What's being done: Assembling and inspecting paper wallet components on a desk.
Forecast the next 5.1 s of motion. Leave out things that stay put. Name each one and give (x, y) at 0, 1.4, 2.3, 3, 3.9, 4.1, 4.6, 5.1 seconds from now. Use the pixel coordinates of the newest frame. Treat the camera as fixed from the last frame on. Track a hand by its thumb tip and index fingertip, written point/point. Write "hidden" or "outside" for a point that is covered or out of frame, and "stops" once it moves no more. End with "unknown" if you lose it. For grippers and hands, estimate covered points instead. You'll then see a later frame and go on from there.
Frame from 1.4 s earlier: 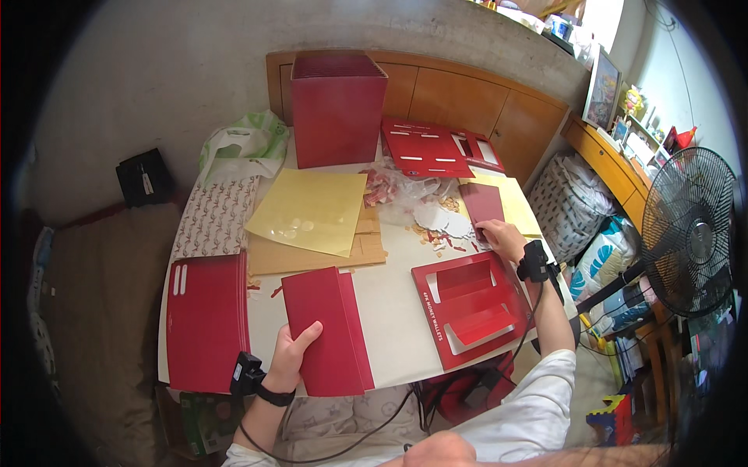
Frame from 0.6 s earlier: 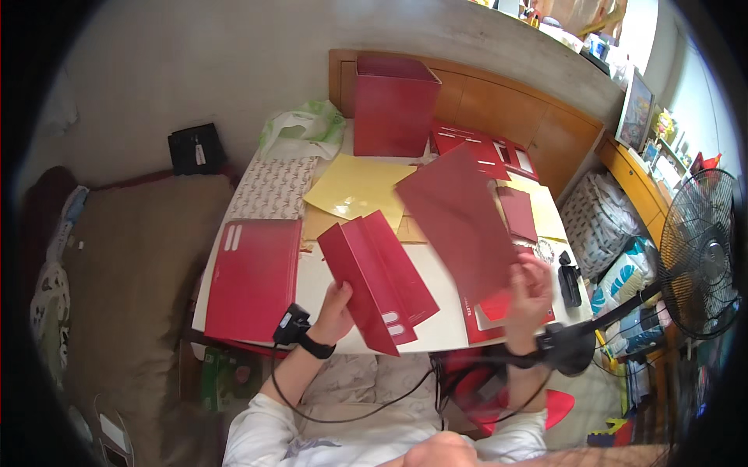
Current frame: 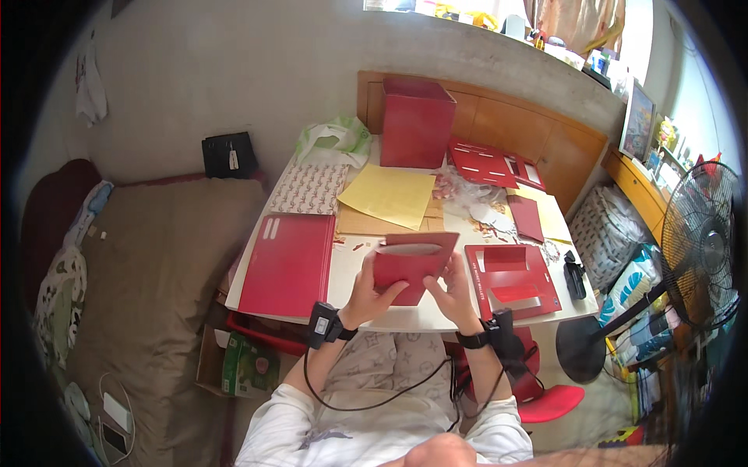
stack of red paper wallets: (409, 269) (383, 308) (381, 310) (380, 230) (382, 235) (376, 222) (369, 233) (383, 246)
yellow adhesive backing sheet: (389, 195) (389, 193) (389, 190) (406, 182) stops
left hand: (402, 281)/(380, 245) (381, 286)/(382, 286) (378, 290)/(381, 291) (375, 213)/(375, 210) (370, 220)/(374, 220) (363, 211)/(366, 205) (357, 216)/(361, 219) (373, 224)/(375, 227)
right hand: (425, 276)/(436, 250) (410, 235)/(406, 232) (411, 225)/(412, 225) (394, 212)/(392, 212) (387, 216)/(406, 215) (383, 223)/(389, 219) (402, 224)/(401, 220) (423, 230)/(425, 229)

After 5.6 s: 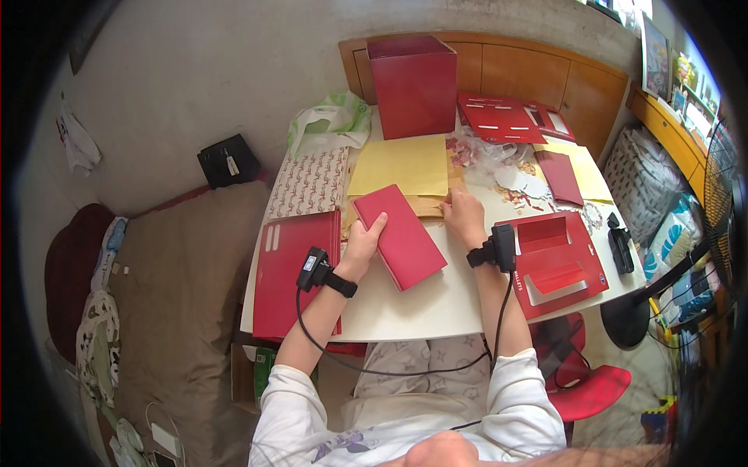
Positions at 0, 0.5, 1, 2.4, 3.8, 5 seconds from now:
stack of red paper wallets: (400, 237) (401, 236) (400, 236) (377, 213) (402, 250) (403, 251)
right hand: (444, 205)/(448, 202) (443, 205)/(449, 207) (442, 207)/(448, 203) (387, 210)/(389, 209) (402, 224)/(403, 222) (402, 229)/(407, 228)

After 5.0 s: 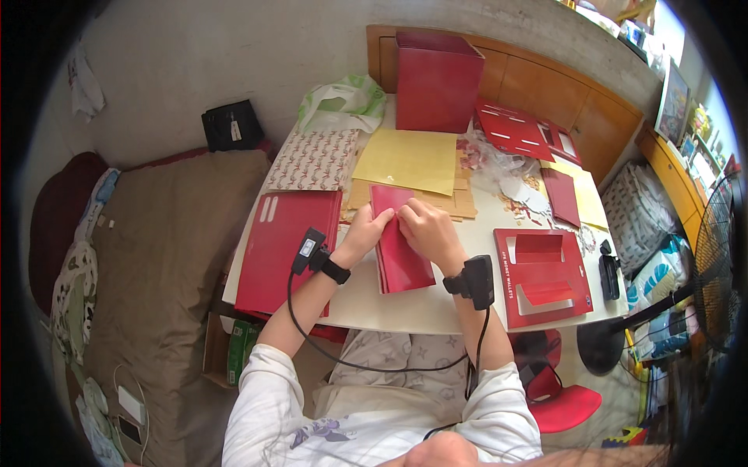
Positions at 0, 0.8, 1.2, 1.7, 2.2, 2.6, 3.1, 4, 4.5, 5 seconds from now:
stack of red paper wallets: (401, 242) (414, 250) stops
round floral wreath tag: hidden hidden hidden hidden hidden hidden hidden (509, 205) (487, 226) (487, 228)
left hand: (391, 210)/(394, 208) (406, 221)/(410, 220) (411, 226)/(414, 227) (410, 226)/(415, 228) (409, 226)/(413, 226) (409, 226)/(412, 227) (409, 226)/(413, 227) stops
right hand: (404, 220)/(409, 219) (496, 190)/(499, 193) (525, 189)/(530, 184) (518, 193)/(530, 187) (517, 194)/(529, 184) (517, 194)/(528, 182) (516, 193)/(527, 181) (511, 197)/(514, 197) (489, 226)/(497, 217) (489, 227)/(498, 213)

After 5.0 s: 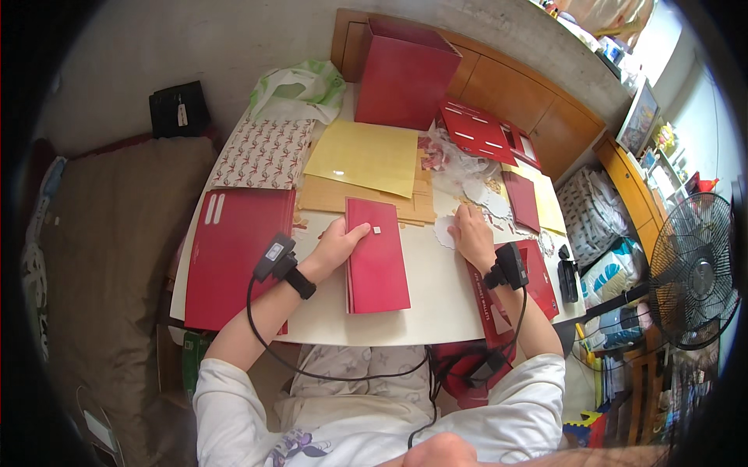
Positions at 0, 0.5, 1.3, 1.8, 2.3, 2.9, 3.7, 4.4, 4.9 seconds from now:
round floral wreath tag: (448, 231) (448, 231) (446, 229) (447, 231) (445, 230) (445, 232) (445, 231) (461, 206) (449, 230)
right hand: (450, 230)/(459, 217) (451, 230)/(459, 221) (451, 228)/(454, 218) (449, 229)/(455, 220) (450, 226)/(454, 219) (450, 227)/(456, 219) (454, 225)/(455, 220) (467, 208)/(474, 205) (451, 239)/(455, 235)

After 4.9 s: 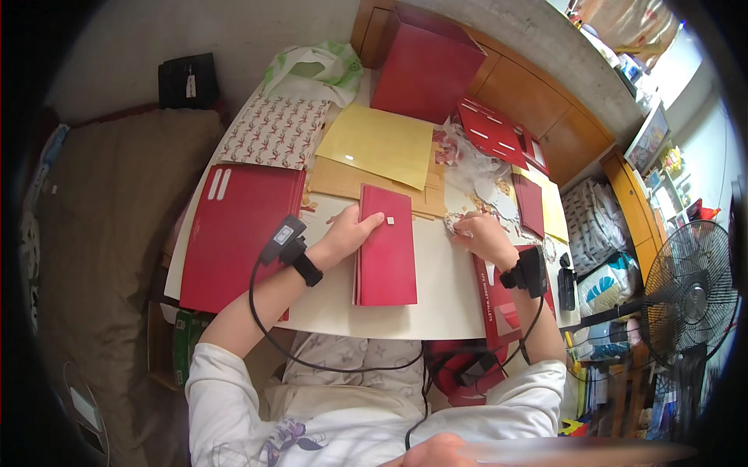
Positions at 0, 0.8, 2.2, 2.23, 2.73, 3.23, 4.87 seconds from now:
right hand: (457, 236)/(462, 233) (461, 235)/(456, 230) (462, 239)/(459, 231) (463, 239)/(459, 231) (463, 241)/(463, 232) (460, 227)/(467, 212) (478, 206)/(488, 201)

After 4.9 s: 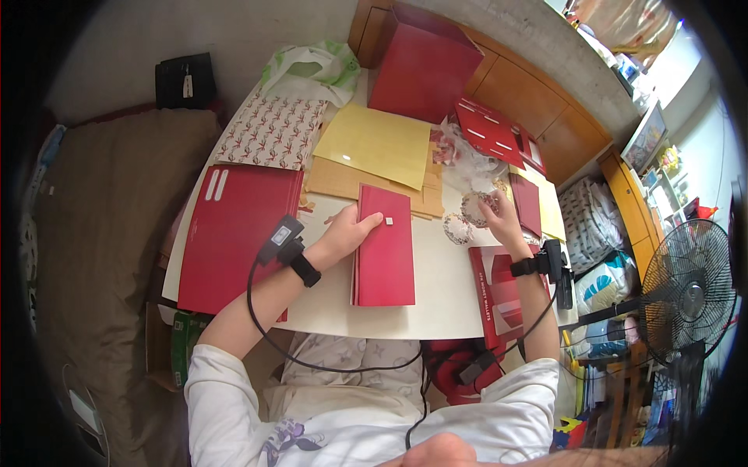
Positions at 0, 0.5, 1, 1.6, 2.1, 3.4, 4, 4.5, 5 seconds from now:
round floral wreath tag: (477, 209) (484, 212) (411, 226) (390, 220) (392, 221) hidden hidden hidden hidden
left hand: (379, 214)/(383, 214) (380, 215)/(383, 215) (382, 212)/(388, 202) (363, 198)/(375, 212) (386, 217)/(389, 209) stops
right hand: (477, 206)/(486, 201) (487, 206)/(498, 181) (421, 213)/(421, 212) (402, 214)/(410, 211) (407, 215)/(426, 201) (401, 222)/(404, 215) (404, 228)/(403, 218) stops

